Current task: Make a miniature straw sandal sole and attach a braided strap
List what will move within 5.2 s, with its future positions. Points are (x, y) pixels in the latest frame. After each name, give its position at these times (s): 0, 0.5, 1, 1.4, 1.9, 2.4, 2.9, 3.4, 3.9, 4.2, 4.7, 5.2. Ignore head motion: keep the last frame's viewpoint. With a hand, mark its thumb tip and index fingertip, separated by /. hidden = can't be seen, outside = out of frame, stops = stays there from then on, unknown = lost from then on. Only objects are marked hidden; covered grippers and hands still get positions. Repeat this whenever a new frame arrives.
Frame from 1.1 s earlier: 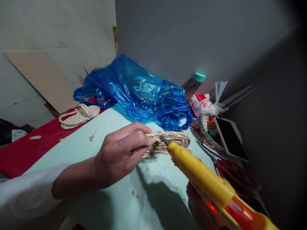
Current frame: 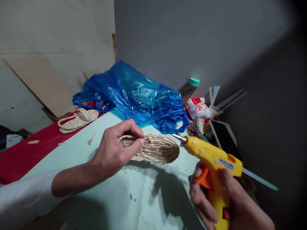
woven straw sandal sole: (151, 149) (148, 143) (132, 111) (162, 140) (174, 174) (174, 172) (174, 174) (182, 164) (194, 173) (192, 178) (188, 182) (179, 188)
yellow hot glue gun: hidden (209, 167) (238, 181) (208, 180) (215, 212) stops
left hand: (142, 138)/(139, 140) (142, 131)/(144, 122) (128, 105)/(126, 97) (159, 129)/(158, 117) (171, 161)/(178, 147) (171, 165)/(181, 154) (173, 169)/(181, 155) (170, 138)/(173, 134) (181, 170)/(193, 151) (182, 184)/(201, 159) (181, 188)/(197, 174) (181, 165)/(176, 166)

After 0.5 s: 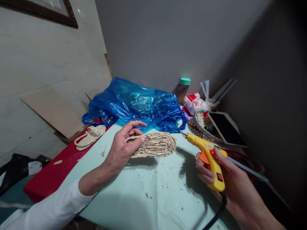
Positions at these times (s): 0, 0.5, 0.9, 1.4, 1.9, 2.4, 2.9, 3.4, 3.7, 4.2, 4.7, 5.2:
woven straw sandal sole: (152, 145) (133, 120) (163, 140) (178, 167) (179, 166) (179, 168) (185, 158) (194, 163) (193, 167) (190, 171) (185, 178) (185, 172)
yellow hot glue gun: (209, 155) (233, 162) (209, 167) (205, 191) stops
left hand: (145, 136)/(145, 128) (129, 117)/(127, 110) (158, 131)/(156, 121) (174, 156)/(177, 143) (176, 160)/(182, 149) (177, 163)/(182, 150) (168, 137)/(171, 133) (181, 161)/(188, 144) (185, 173)/(195, 149) (185, 177)/(194, 162) (182, 158)/(180, 160) (175, 165)/(178, 168)
right hand: (210, 150)/(201, 154) (235, 159)/(223, 162) (208, 164)/(207, 180) (189, 161)/(185, 152) (183, 163)/(181, 163) (181, 164)/(180, 164) (194, 156)/(193, 154) (197, 155)/(195, 155) (196, 159)/(196, 158) (196, 165)/(193, 161) (196, 170)/(194, 169) (187, 170)/(180, 153)

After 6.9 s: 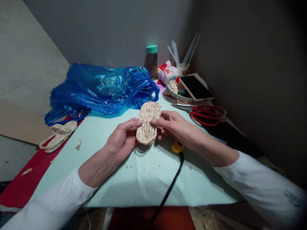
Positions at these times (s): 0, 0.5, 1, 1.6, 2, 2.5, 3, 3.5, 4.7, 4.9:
woven straw sandal sole: (148, 123) (151, 127) (148, 128) (146, 127) (147, 121) (149, 113) (146, 121) (139, 113) (139, 119) (141, 121)
right hand: (150, 121)/(152, 124) (147, 126)/(155, 125) (147, 128)/(150, 127) (151, 129)/(153, 123) unknown

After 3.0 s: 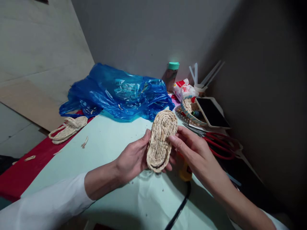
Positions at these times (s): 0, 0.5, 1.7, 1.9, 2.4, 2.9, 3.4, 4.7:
woven straw sandal sole: (161, 141) (154, 131) (155, 138) (157, 141) (156, 143) (155, 144) (156, 142) (145, 161)
left hand: (148, 129)/(172, 145) (145, 123)/(162, 125) (147, 127)/(168, 144) (151, 130)/(159, 133) (151, 133)/(148, 129) (152, 136)/(149, 130) (152, 131)/(152, 135) (135, 118)/(132, 120)
right hand: (167, 135)/(166, 138) (153, 158)/(154, 154) (165, 138)/(165, 147) (166, 141)/(165, 148) (164, 144)/(156, 137) (162, 147)/(156, 143) (163, 147)/(159, 143) (158, 147)/(158, 146)

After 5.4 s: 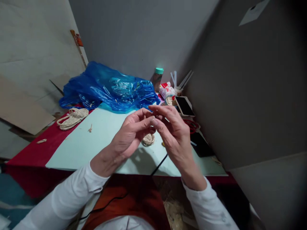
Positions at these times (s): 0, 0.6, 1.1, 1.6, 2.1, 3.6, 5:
left hand: (157, 120)/(152, 117) (124, 173)/(127, 160) (111, 203)/(116, 176) (122, 179)/(129, 163) (133, 147)/(142, 138) (140, 141)/(141, 128) (141, 144)/(142, 130)
right hand: (153, 121)/(148, 112) (121, 169)/(112, 179) (108, 189)/(98, 215) (121, 185)/(108, 184) (135, 149)/(133, 160) (139, 140)/(133, 141) (140, 140)/(137, 142)

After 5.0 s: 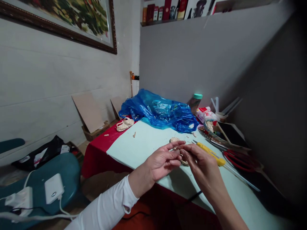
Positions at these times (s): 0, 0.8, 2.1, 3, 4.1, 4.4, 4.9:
woven straw sandal sole: (178, 149) (178, 149) (178, 149) (184, 145) (164, 133) (145, 121) (140, 115)
left hand: (183, 155)/(184, 142) (185, 153)/(186, 142) (174, 133)/(178, 131) (172, 131)/(170, 133) (155, 125)/(169, 130) (139, 116)/(152, 115) (133, 111)/(146, 110)
right hand: (182, 150)/(178, 152) (184, 150)/(180, 153) (280, 180)/(288, 205) (193, 154)/(189, 153) (170, 156)/(162, 146) (170, 153)/(177, 139) (163, 149)/(170, 139)

